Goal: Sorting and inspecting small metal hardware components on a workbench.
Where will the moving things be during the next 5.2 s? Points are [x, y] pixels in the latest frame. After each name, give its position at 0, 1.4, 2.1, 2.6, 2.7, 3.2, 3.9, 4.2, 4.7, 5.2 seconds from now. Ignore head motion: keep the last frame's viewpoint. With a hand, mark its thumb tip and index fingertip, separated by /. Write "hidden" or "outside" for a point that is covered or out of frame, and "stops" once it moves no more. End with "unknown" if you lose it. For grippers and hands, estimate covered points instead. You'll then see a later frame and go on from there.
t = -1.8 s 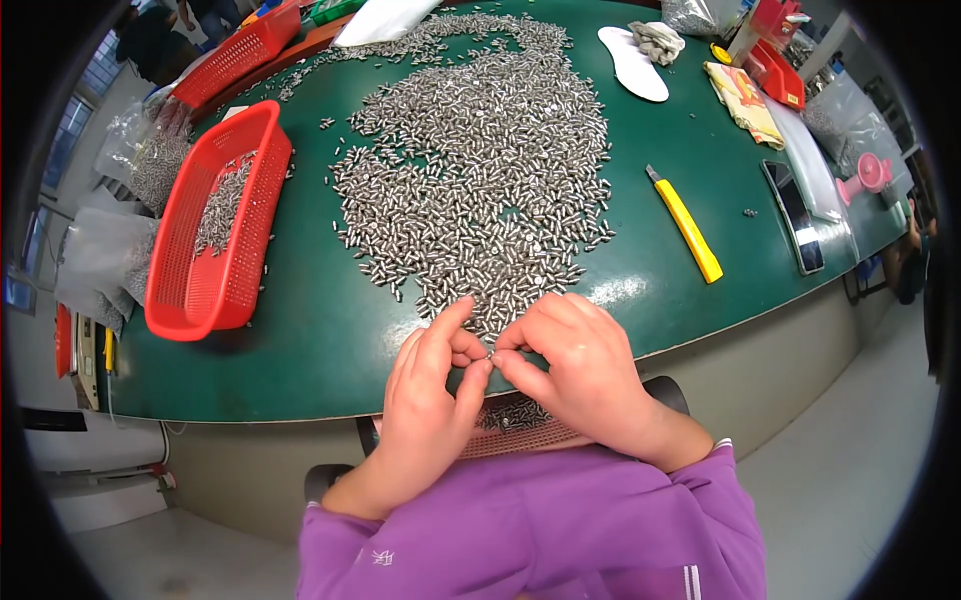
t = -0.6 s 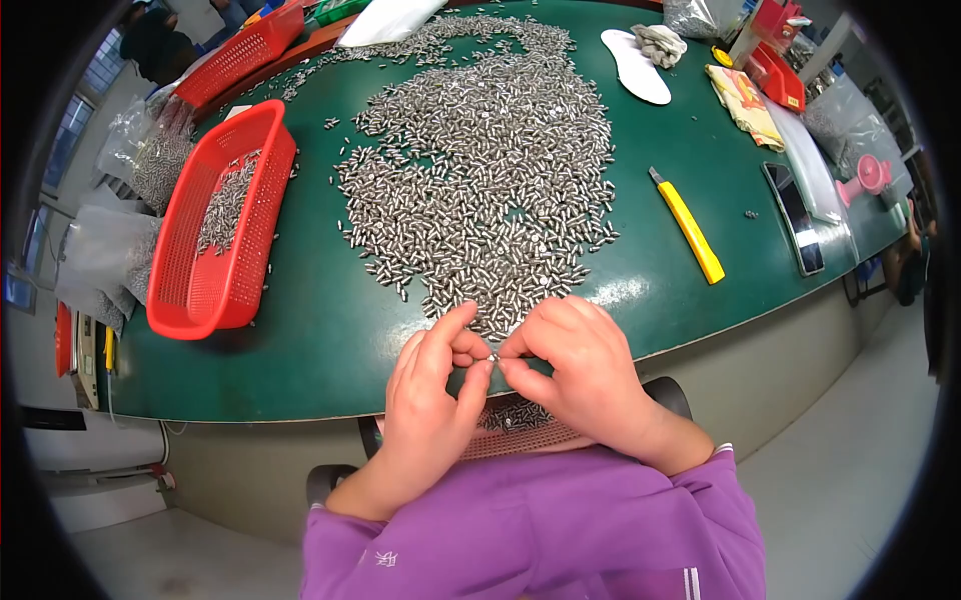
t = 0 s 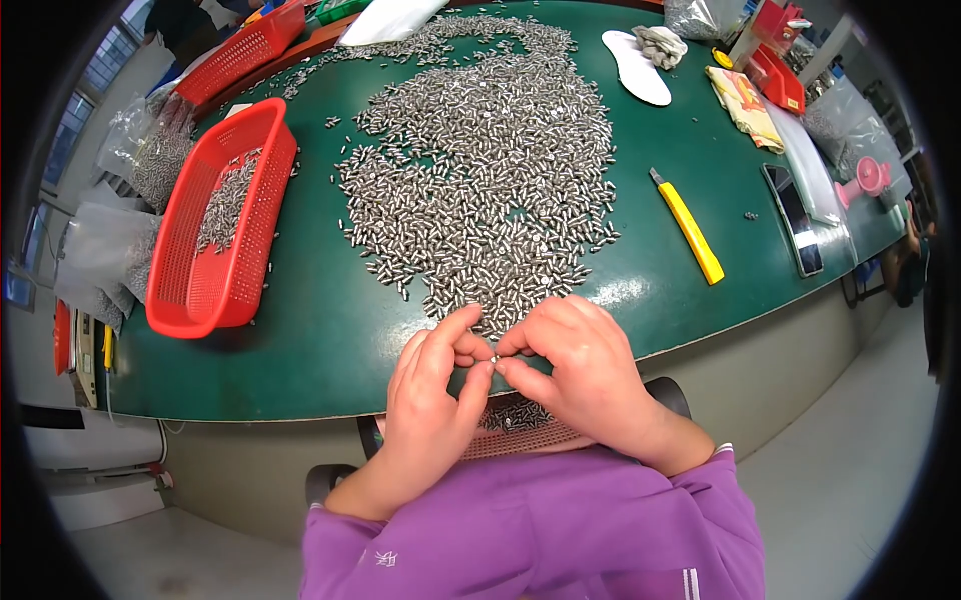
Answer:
left hand: [480, 366]/[477, 309] [485, 352]/[480, 350] [478, 360]/[473, 358] [488, 375]/[485, 360] [482, 352]/[475, 338] [483, 346]/[478, 343] [482, 344]/[477, 344] [485, 348]/[477, 347] stops
right hand: [509, 365]/[518, 352] [516, 355]/[529, 350] [513, 361]/[517, 352] [524, 356]/[521, 346] [519, 341]/[518, 330] [515, 342]/[516, 330] [512, 349]/[514, 337] stops

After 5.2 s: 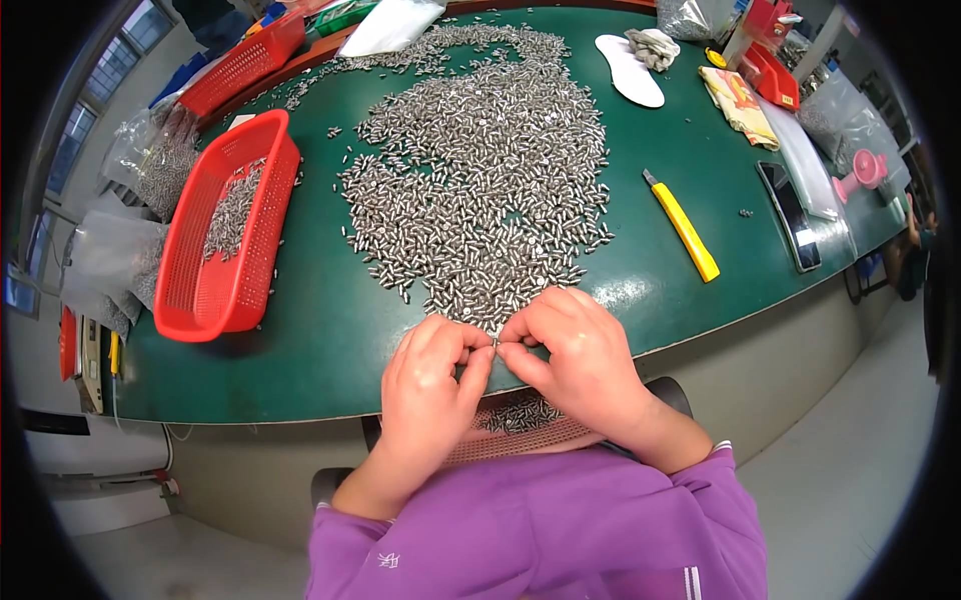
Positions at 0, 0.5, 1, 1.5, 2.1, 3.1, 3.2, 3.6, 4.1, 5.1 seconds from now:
left hand: [486, 351]/[479, 347] [485, 355]/[479, 345] [485, 356]/[478, 349] [482, 357]/[476, 353] [485, 374]/[482, 359] [494, 350]/[484, 344] [495, 352]/[485, 345] [495, 358]/[486, 348] [491, 358]/[488, 349] [490, 346]/[489, 334]

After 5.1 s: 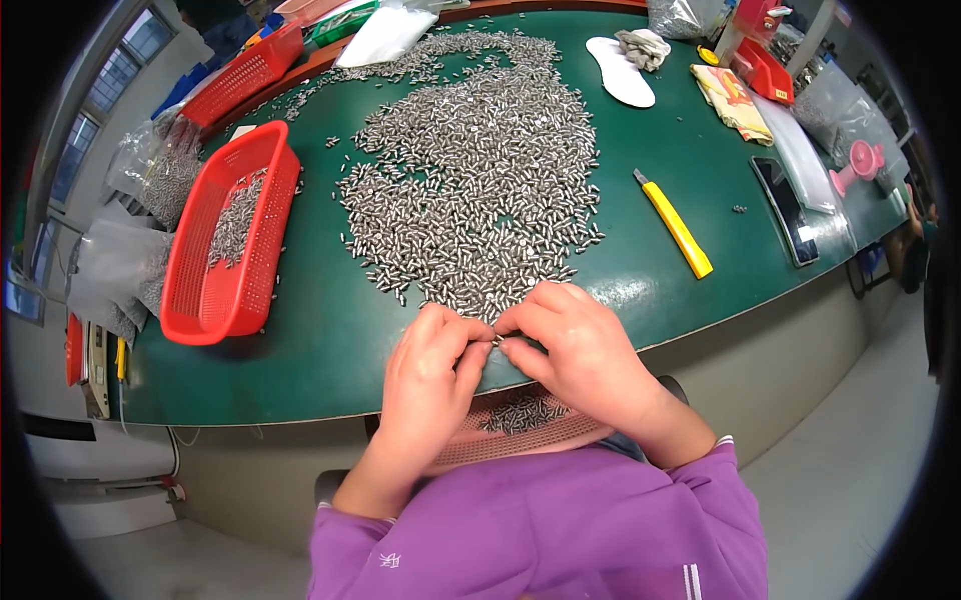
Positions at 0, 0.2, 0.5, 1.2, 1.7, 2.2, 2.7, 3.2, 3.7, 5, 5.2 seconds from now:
right hand: [514, 343]/[511, 329] [514, 347]/[507, 335] [516, 346]/[508, 340] [504, 347]/[510, 338] [505, 356]/[514, 347] [524, 374]/[516, 364] [510, 345]/[504, 333] [505, 343]/[504, 334] [503, 351]/[501, 340] [522, 380]/[521, 366] [521, 331]/[524, 319]

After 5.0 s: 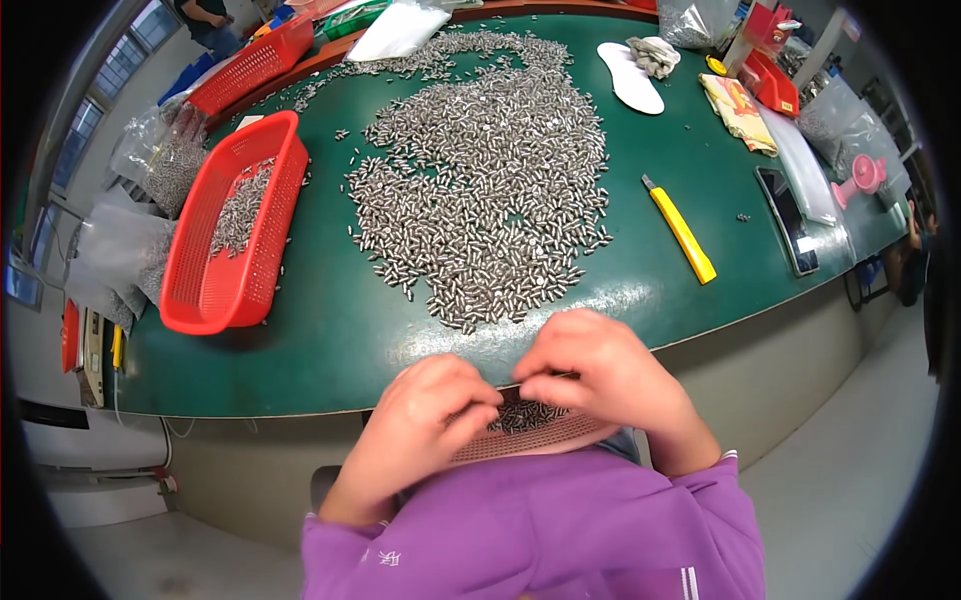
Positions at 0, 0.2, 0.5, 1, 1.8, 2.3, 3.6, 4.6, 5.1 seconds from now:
left hand: [484, 404]/[488, 391] [470, 347]/[463, 335] [475, 347]/[471, 337] [484, 350]/[479, 343] [487, 362]/[481, 353] [471, 357]/[467, 337] [479, 341]/[476, 294] [488, 355]/[483, 301] [489, 356]/[479, 295]
right hand: [528, 380]/[527, 365] [529, 331]/[532, 318] [522, 343]/[516, 335] [517, 349]/[510, 341] [508, 359]/[514, 349] [503, 364]/[507, 343] [508, 348]/[521, 335] [510, 357]/[517, 344] [509, 360]/[516, 345]

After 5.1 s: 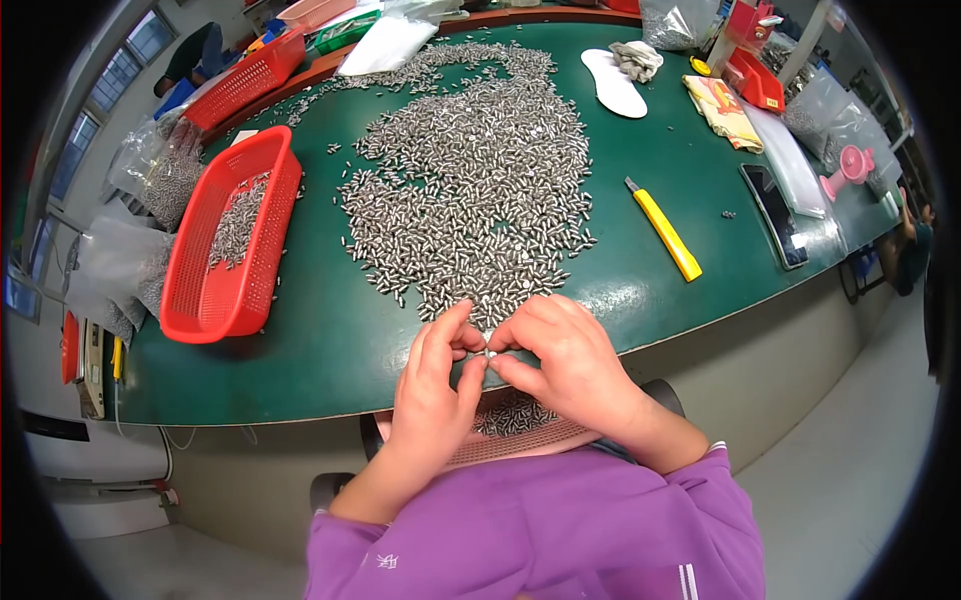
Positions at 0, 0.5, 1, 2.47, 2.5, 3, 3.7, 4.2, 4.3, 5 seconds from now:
left hand: [479, 360]/[466, 300] [464, 359]/[466, 309] [478, 361]/[469, 302] [472, 344]/[454, 281] [471, 342]/[453, 279] [475, 346]/[459, 286] [468, 354]/[456, 297] [471, 340]/[464, 286] [479, 338]/[475, 284] [477, 348]/[469, 295]
right hand: [499, 363]/[504, 347] [499, 361]/[503, 350] [499, 363]/[506, 348] [502, 344]/[505, 333] [501, 344]/[504, 332] [498, 347]/[504, 337] [496, 358]/[499, 338] [515, 357]/[514, 341] [519, 330]/[519, 316] [507, 341]/[506, 331]

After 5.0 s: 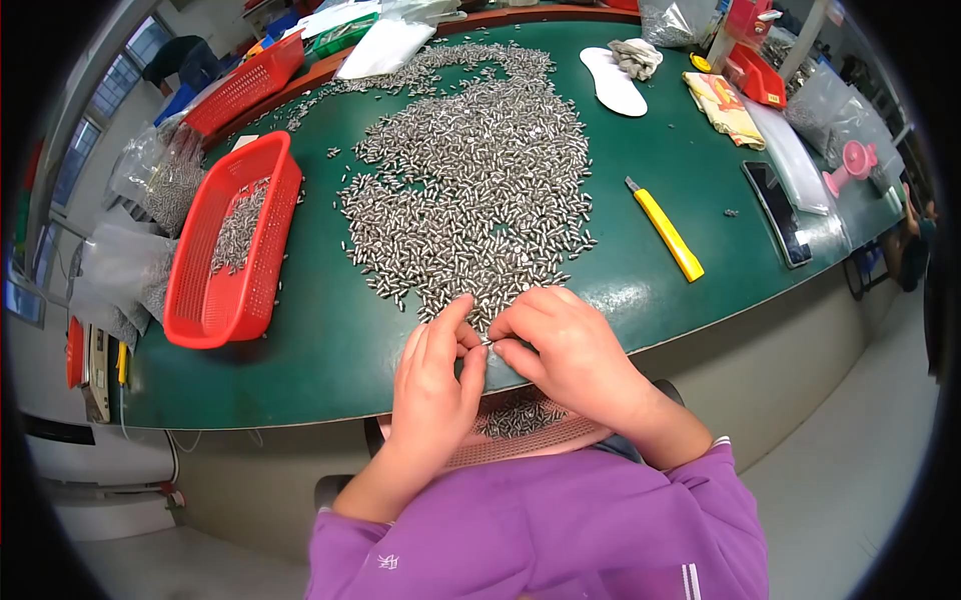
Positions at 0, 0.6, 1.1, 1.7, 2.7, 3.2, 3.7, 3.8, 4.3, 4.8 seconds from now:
small silver metal pellet: hidden hidden hidden hidden hidden hidden [487, 339] [488, 342] [491, 348] [491, 358]
right hand: [507, 344]/[506, 334] [502, 346]/[510, 338] [511, 345]/[524, 341] [509, 349]/[515, 342] [514, 358]/[519, 350] [502, 341]/[501, 326] [502, 341]/[502, 328] [505, 342]/[504, 332] [504, 346]/[503, 336] [504, 359]/[509, 349]

